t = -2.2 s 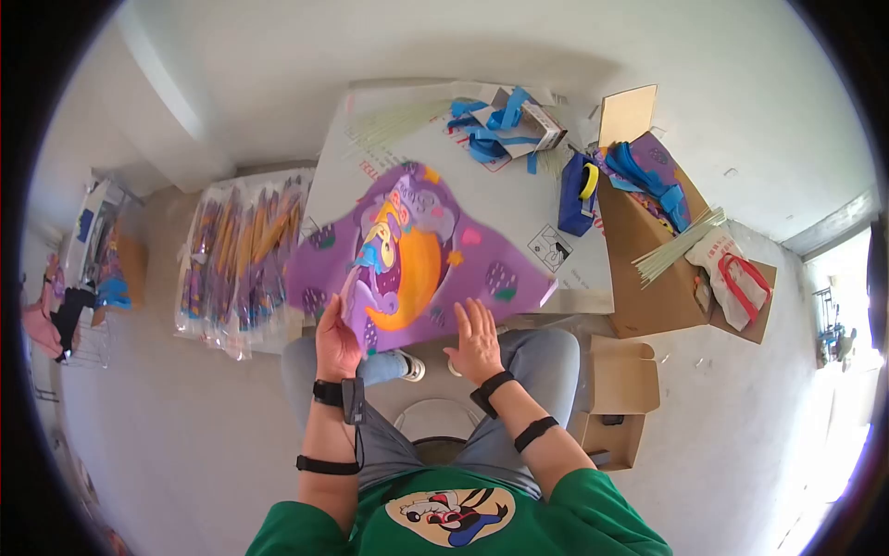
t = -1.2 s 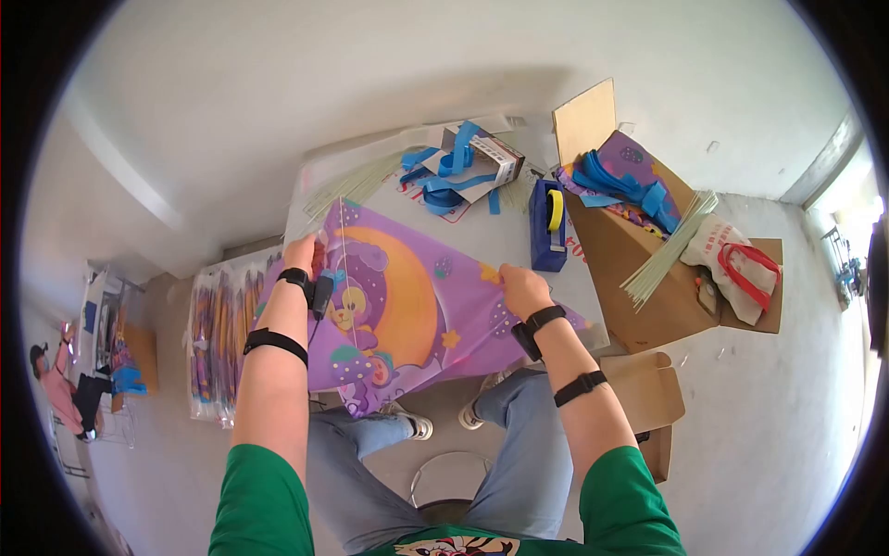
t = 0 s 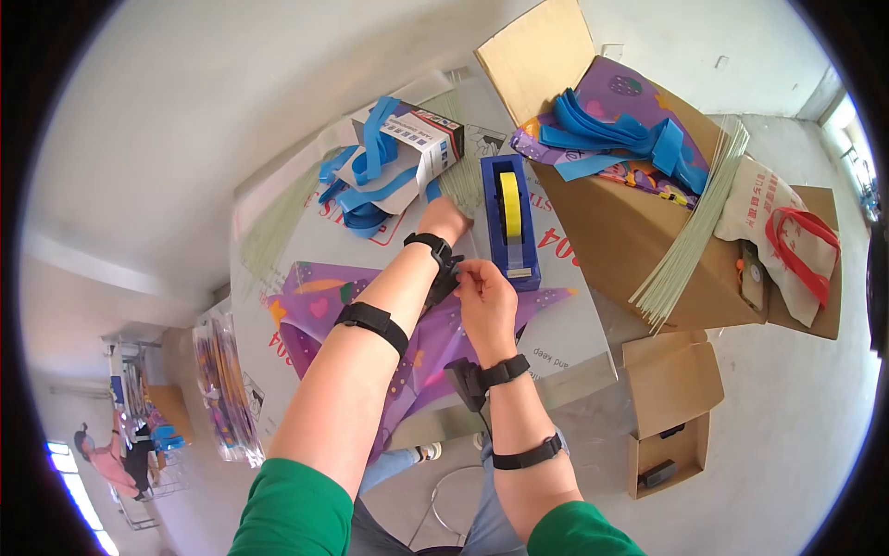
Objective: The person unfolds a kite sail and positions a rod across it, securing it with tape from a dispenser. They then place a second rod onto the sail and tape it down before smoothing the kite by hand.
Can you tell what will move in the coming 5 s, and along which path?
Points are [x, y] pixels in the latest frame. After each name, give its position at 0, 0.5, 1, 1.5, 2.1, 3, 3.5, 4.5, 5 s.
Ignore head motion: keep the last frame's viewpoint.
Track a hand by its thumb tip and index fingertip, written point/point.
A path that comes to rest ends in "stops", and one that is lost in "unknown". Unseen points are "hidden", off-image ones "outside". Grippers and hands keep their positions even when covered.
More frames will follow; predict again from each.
thin pale kite rod: hidden [436, 322] [380, 349] [404, 330] [412, 320] [412, 316] [411, 313] [394, 323] [387, 326]
thin pale kite rod: hidden [432, 330] [368, 401] [359, 336] stops
small printed cardboard box: [417, 150] [417, 150] [417, 150] [417, 150] [425, 145] [405, 145] [406, 143] [392, 144] [392, 144]
loose tangle of blue ribbons: [361, 178] [361, 178] [361, 178] [361, 178] [360, 158] [348, 170] [344, 171] [351, 177] [351, 177]
left hand: [472, 219]/[453, 221] [439, 293]/[439, 299] [371, 411]/[370, 409] [337, 348]/[333, 340] [420, 184]/[428, 157] [395, 137]/[392, 129] [385, 141]/[383, 137] [349, 239]/[350, 233] [343, 231]/[350, 231]
right hand: [465, 274]/[460, 266] [460, 276]/[464, 269] [379, 315]/[382, 324] [410, 280]/[407, 291] [418, 275]/[416, 283] [420, 274]/[418, 282] [418, 274]/[415, 284] [388, 295]/[382, 305] [378, 299]/[374, 309]

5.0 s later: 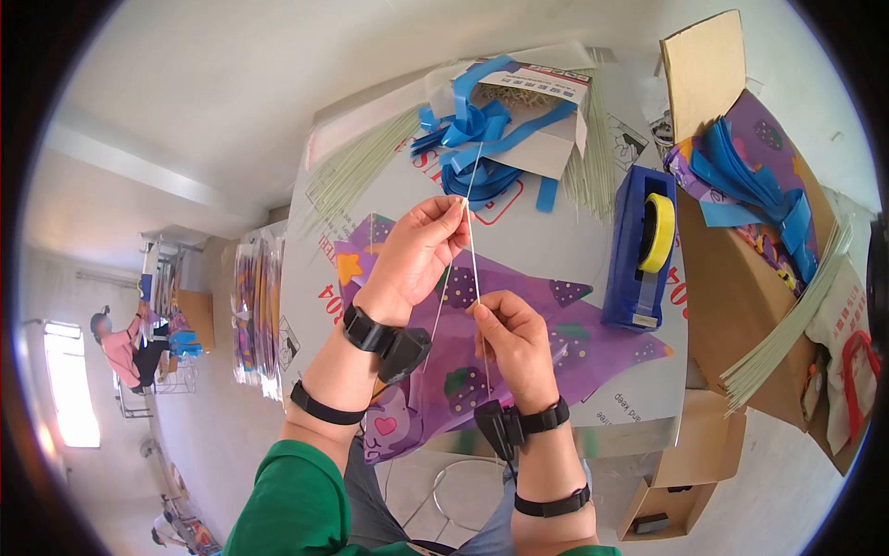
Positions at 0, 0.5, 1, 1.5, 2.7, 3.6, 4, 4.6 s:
thin pale kite rod: [482, 341] [484, 341] [483, 342] [481, 337] [511, 334] [491, 339] stops
tiny white rod cap: [465, 202] [467, 202] [466, 203] [496, 204] hidden hidden hidden hidden
tiny white rod cap: hidden hidden hidden hidden [493, 233] [482, 201] stops
left hand: [456, 206]/[464, 207] [459, 206]/[467, 208] [456, 207]/[463, 208] [473, 261]/[471, 257] [488, 246]/[500, 244] [473, 204]/[489, 208] [471, 205]/[486, 211] [472, 209]/[485, 216]
right hand: [480, 305]/[471, 314] [482, 305]/[473, 314] [479, 307]/[471, 315] [480, 303]/[480, 309] [523, 293]/[514, 287] [488, 311]/[477, 307] unknown

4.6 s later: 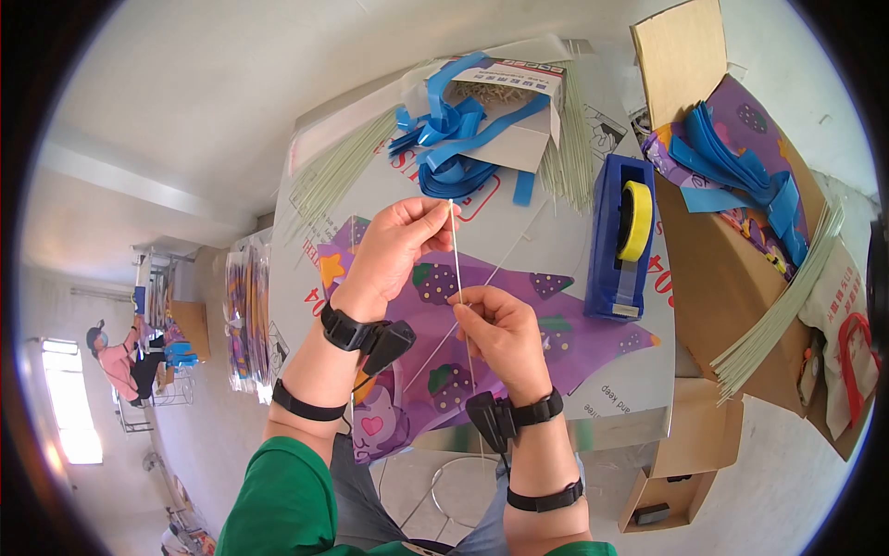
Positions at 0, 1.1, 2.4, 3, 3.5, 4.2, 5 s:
purple cartoon kite sail: [442, 331] [442, 331] [389, 371] [399, 374] [394, 396] [415, 377] [421, 346]
thin pale kite rod: [465, 334] [460, 336] [522, 440] [534, 457] [527, 471] stops
left hand: [442, 206]/[456, 213] [443, 273]/[440, 271] [363, 436]/[324, 394] [325, 413]/[314, 393] [371, 450]/[344, 425] [363, 432]/[345, 404] [321, 379]/[324, 374]
right hand: [460, 308]/[453, 304] [450, 309]/[453, 312] [493, 433]/[497, 411] [504, 456]/[510, 439] [500, 469]/[511, 460] stops

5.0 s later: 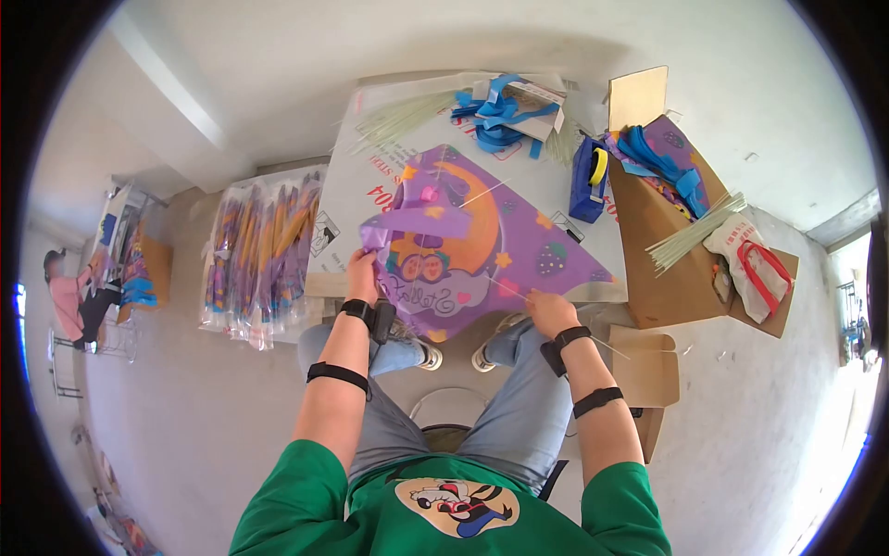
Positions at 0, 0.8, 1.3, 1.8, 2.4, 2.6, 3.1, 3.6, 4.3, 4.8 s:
purple cartoon kite sail: [451, 243] [430, 243] [439, 240] stops
thin pale kite rod: [549, 309] [549, 309] [554, 310] [552, 264] [555, 251] [557, 244] [562, 239] [559, 238] stops
left hand: [373, 253]/[375, 251] [335, 273]/[325, 273] [453, 241]/[445, 229] [438, 221]/[432, 221] [528, 232]/[533, 225] [526, 225]/[525, 223] [542, 227]/[547, 220] [543, 227]/[546, 223] [536, 247]/[545, 225] [535, 249]/[540, 224]
right hand: [529, 304]/[530, 304] [529, 300]/[532, 303] [530, 301]/[534, 304] [537, 254]/[540, 253] [539, 237]/[538, 237] [559, 241]/[561, 241] [567, 242]/[564, 242] [561, 237]/[560, 236] [559, 231]/[559, 231] [557, 228]/[558, 228]

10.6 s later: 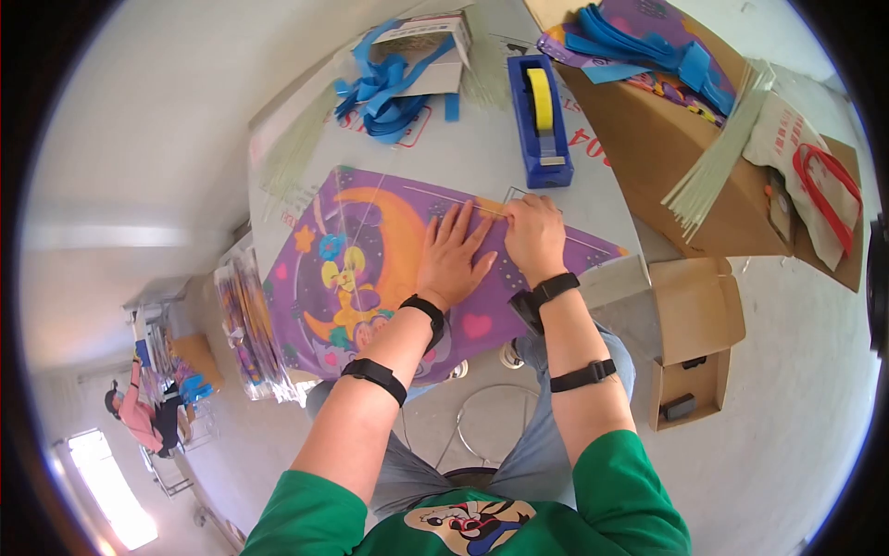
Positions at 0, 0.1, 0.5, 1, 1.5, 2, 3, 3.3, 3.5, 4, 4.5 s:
right hand: [515, 218]/[511, 216] [517, 218]/[513, 216] [518, 216]/[517, 214] [519, 217]/[518, 214] [517, 216]/[516, 215] [515, 214]/[516, 214] [493, 216]/[497, 208] stops

